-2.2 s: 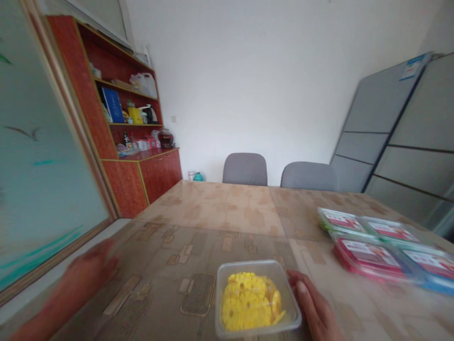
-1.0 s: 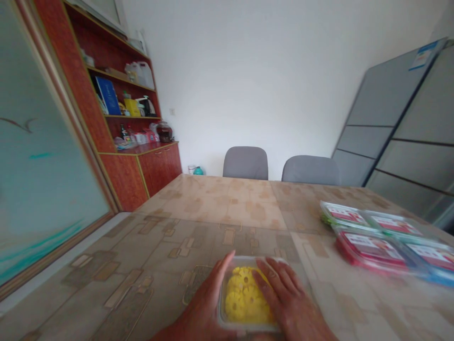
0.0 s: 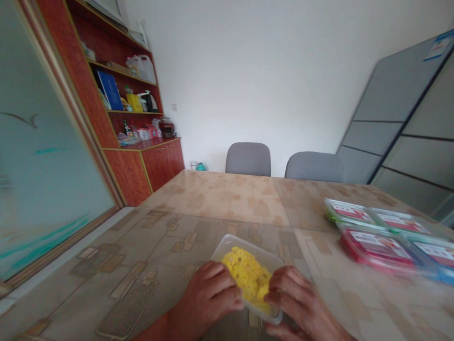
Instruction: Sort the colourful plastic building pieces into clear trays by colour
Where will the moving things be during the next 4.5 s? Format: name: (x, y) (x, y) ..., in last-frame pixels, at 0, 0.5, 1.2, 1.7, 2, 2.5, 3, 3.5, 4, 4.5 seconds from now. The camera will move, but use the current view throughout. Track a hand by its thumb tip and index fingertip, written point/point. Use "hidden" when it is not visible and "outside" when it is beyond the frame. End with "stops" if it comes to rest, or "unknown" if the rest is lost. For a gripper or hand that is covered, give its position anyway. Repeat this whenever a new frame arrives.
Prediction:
clear plastic tray: (248, 278) (246, 276) (246, 273) (246, 272) (245, 272) (245, 274) (245, 272) (241, 270) (241, 269) (238, 268)
clear plastic lid: (248, 273) (246, 272) (246, 268) (246, 267) (245, 267) (245, 269) (245, 267) (241, 266) (241, 264) (238, 263)
bunch of yellow flower-shaped pieces: (247, 275) (246, 273) (247, 272) (246, 271) (246, 271) (247, 272) (246, 270) (243, 268) (242, 266) (241, 264)
left hand: (246, 306)/(240, 298) (258, 321)/(249, 308) (259, 316)/(251, 302) (256, 310)/(250, 298) (257, 304)/(250, 295) (261, 311)/(249, 304) (264, 303)/(250, 301) (262, 297)/(253, 299) (264, 296)/(255, 296) (260, 290)/(254, 293)
right hand: (267, 332)/(264, 305) (270, 340)/(264, 314) (273, 334)/(271, 318) (272, 317)/(269, 310) (273, 310)/(269, 305) (274, 325)/(273, 314) (276, 318)/(272, 317) (270, 312)/(268, 304) (271, 299)/(267, 298) (275, 304)/(269, 292)

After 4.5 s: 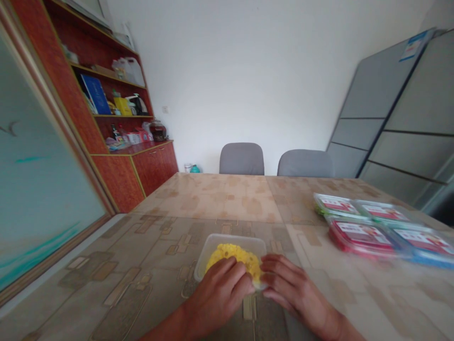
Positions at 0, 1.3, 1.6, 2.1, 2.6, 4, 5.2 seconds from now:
clear plastic tray: (231, 265) (231, 265) (229, 264) (233, 268) (235, 279) (247, 304) (243, 306)
clear plastic lid: (231, 260) (231, 260) (229, 259) (233, 263) (235, 274) (247, 298) (243, 301)
bunch of yellow flower-shaped pieces: (233, 261) (232, 261) (231, 260) (233, 268) (235, 278) (244, 306) (240, 308)
left hand: (252, 284)/(247, 288) (255, 283)/(249, 286) (253, 284)/(251, 285) (232, 262)/(233, 231) (235, 275)/(238, 239) (247, 317)/(248, 261) (236, 262)/(242, 272)
right hand: (265, 296)/(260, 286) (269, 285)/(254, 277) (268, 272)/(258, 262) (265, 278)/(256, 276) (268, 271)/(256, 261) (271, 269)/(268, 272) (271, 262)/(269, 273)

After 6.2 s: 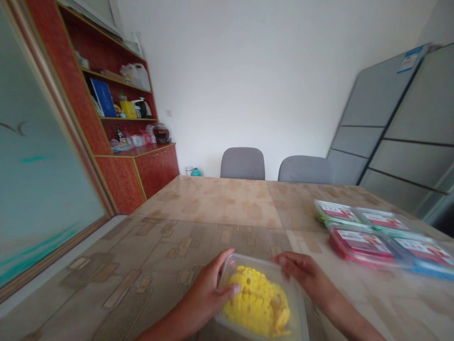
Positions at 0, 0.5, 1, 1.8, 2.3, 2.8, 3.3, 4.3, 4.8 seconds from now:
clear plastic lid: (260, 296) (261, 298) (263, 298) (267, 296) (267, 293) (268, 295) (264, 289) (223, 229) (130, 230)
left hand: (238, 286)/(234, 251) (242, 294)/(236, 250) (243, 296)/(241, 258) outside/(256, 266) outside/(253, 262) (232, 314)/(248, 260) (231, 290)/(238, 260) (205, 238)/(205, 236) (105, 237)/(107, 231)
right hand: (277, 258)/(278, 274) (251, 267)/(259, 273) (249, 268)/(253, 275) (258, 256)/(256, 270) (270, 236)/(255, 248) (273, 246)/(259, 248) (278, 240)/(265, 246) (266, 252)/(261, 256) (264, 268)/(265, 285)

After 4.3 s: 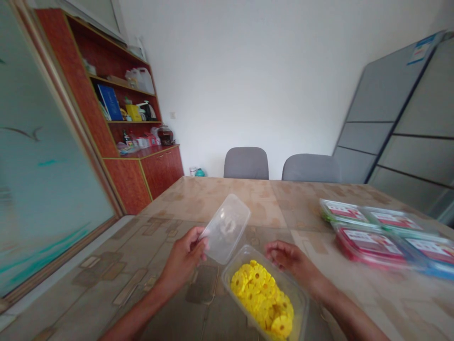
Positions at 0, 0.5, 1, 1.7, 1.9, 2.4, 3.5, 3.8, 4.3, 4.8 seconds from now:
clear plastic tray: (265, 296) (263, 296) (260, 297) (249, 289) (244, 279) (247, 273) (182, 221) (187, 222) (188, 215) (184, 213)
clear plastic lid: (226, 229) (136, 230) (125, 248) (104, 281) stops
bunch of yellow flower-shaped pieces: (262, 298) (262, 297) (259, 296) (248, 292) (245, 278) (250, 277) (185, 224) (201, 231) (217, 258) (217, 258)
single yellow flower-shaped piece: hidden hidden hidden hidden hidden hidden hidden (237, 215) (237, 215) (229, 198)
left hand: (209, 238)/(209, 236) (113, 237)/(114, 231) unknown
right hand: (269, 252)/(265, 256) (268, 268)/(269, 286) (261, 263)/(256, 271) (269, 244)/(256, 256) (272, 247)/(255, 251) (281, 245)/(256, 245) (258, 256)/(249, 256) (255, 244)/(251, 240) (249, 205)/(251, 199) (225, 208)/(224, 203)

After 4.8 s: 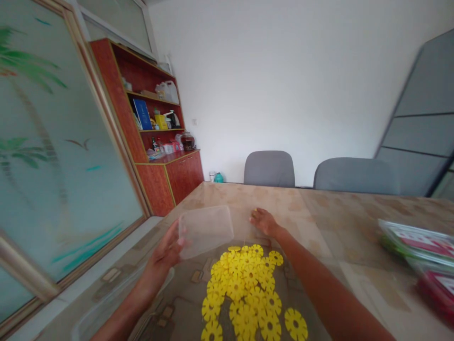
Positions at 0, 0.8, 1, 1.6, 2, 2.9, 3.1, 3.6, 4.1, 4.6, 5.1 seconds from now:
clear plastic tray: (206, 230) (199, 222) (197, 222) (207, 214) (212, 212) stops
bunch of yellow flower-shaped pieces: (244, 289) (240, 293) (237, 299) (241, 294) (222, 299) (237, 310) (223, 303) (204, 276) (210, 285) stops
single yellow flower-shaped piece: (255, 211) (246, 246) (243, 247) (243, 247) (243, 247) hidden hidden hidden hidden hidden hidden
labelled box of red pieces: (438, 301) (438, 301) (438, 301) (438, 301) (438, 301) (438, 301) (438, 301) (438, 301) (438, 301) outside outside
left hand: (184, 235)/(180, 219) (177, 233)/(178, 221) (176, 232)/(177, 221) (194, 209)/(195, 208) (203, 240)/(202, 227) (237, 289)/(245, 267) outside (239, 295)/(248, 304) outside outside outside
right hand: (248, 221)/(247, 215) (249, 271)/(246, 253) (242, 275)/(236, 258) (274, 298)/(270, 274) (233, 287)/(230, 264) (258, 255)/(250, 263) (310, 264)/(302, 269) (406, 298)/(383, 291) outside outside unknown

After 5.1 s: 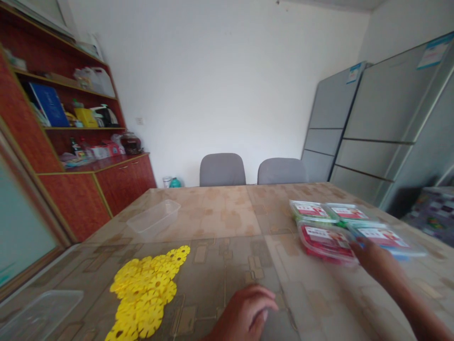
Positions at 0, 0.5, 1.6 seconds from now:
labelled box of red pieces: (312, 244) (286, 249) (219, 327)
left hand: (260, 316)/(278, 312) (233, 272)/(235, 257) (190, 321)/(187, 320)

